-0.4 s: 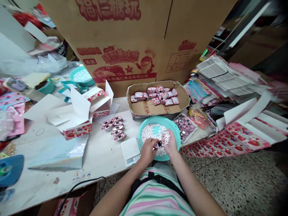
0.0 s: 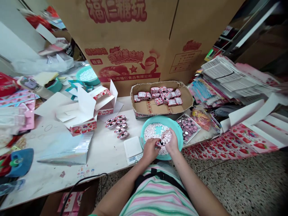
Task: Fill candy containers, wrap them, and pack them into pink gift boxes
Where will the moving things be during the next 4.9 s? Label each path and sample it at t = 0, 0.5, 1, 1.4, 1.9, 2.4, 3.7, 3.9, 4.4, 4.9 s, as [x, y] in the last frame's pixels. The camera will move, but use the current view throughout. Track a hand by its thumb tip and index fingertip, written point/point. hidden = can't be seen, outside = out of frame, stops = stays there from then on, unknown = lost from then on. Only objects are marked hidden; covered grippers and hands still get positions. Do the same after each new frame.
small pink candy container: [160, 143] [159, 142] [160, 141] [161, 140] [161, 139] [159, 139] [163, 138] [162, 137] [139, 144] [132, 144]
left hand: [159, 148]/[161, 140] [159, 146]/[161, 139] [161, 146]/[162, 138] [162, 145]/[163, 136] [163, 144]/[163, 135] [162, 142]/[160, 134] [162, 141]/[162, 133] [161, 141]/[160, 133] [141, 145]/[137, 139] [133, 146]/[130, 142]
right hand: [169, 128]/[168, 133] [169, 127]/[167, 132] [169, 127]/[167, 133] [170, 126]/[169, 134] [170, 125]/[170, 133] [178, 123]/[177, 131] [172, 124]/[165, 130] [170, 124]/[163, 130] [180, 125]/[173, 131] [182, 137]/[177, 142]

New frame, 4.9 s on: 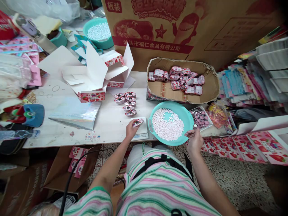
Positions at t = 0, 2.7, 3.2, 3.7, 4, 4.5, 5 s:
left hand: [139, 125]/[137, 120] [122, 139]/[120, 136] [119, 144]/[118, 140] [116, 147]/[116, 145] stops

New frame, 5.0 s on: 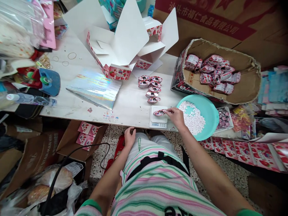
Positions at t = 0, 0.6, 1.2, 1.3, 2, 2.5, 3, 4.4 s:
right hand: [166, 111]/[166, 111] [162, 112]/[162, 111] [180, 120]/[180, 119] [179, 120]/[179, 120] [179, 120]/[180, 121] [185, 120]/[186, 120] [170, 110]/[170, 110] [175, 112]/[174, 112]

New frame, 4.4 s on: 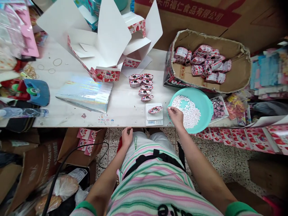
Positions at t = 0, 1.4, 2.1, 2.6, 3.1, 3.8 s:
right hand: [168, 109]/[168, 109] [174, 114]/[174, 115] [163, 108]/[163, 108] [155, 110]/[155, 109] [178, 110]/[177, 110] [184, 119]/[184, 119]

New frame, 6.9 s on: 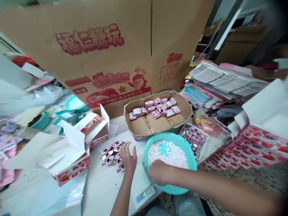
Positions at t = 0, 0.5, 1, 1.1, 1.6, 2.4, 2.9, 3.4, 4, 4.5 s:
small pink candy container: [156, 114] [157, 112] [155, 114] [156, 117] [162, 165] [170, 168] [174, 169] [183, 172] [181, 169] [179, 166]
handful of pale pink candies: hidden hidden hidden hidden [184, 159] [191, 155] [193, 152] [190, 160] [190, 163] [187, 161]
left hand: [134, 147]/[131, 142] [161, 117]/[159, 112] [159, 115]/[156, 112] [159, 115]/[156, 114] [159, 163]/[157, 160] [167, 168]/[166, 164] [183, 178]/[170, 169] [189, 179]/[186, 166] [188, 177]/[183, 164] [187, 173]/[180, 161]
right hand: [147, 173]/[149, 179] [167, 160]/[163, 153] unknown

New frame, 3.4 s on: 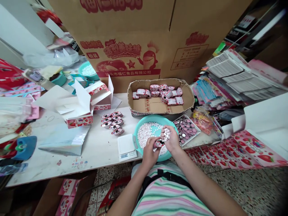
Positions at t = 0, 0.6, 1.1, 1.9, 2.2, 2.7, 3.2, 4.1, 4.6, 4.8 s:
small pink candy container: [158, 143] [157, 141] [157, 138] [148, 137] [143, 139] [145, 141] [157, 139] [155, 137] [120, 147] [123, 144]
left hand: [160, 148]/[161, 138] [160, 146]/[160, 136] [160, 144]/[159, 134] [151, 140]/[148, 135] [146, 142]/[141, 137] [146, 145]/[144, 138] [159, 142]/[159, 134] [156, 140]/[154, 133] [123, 148]/[119, 145] [124, 146]/[121, 142]
right hand: [166, 126]/[165, 129] [166, 125]/[163, 131] [164, 123]/[161, 129] [162, 128]/[161, 131] [150, 147]/[153, 144] [160, 129]/[161, 132] [166, 122]/[162, 130] [177, 117]/[171, 124] [171, 127]/[169, 133] [170, 129]/[168, 135]

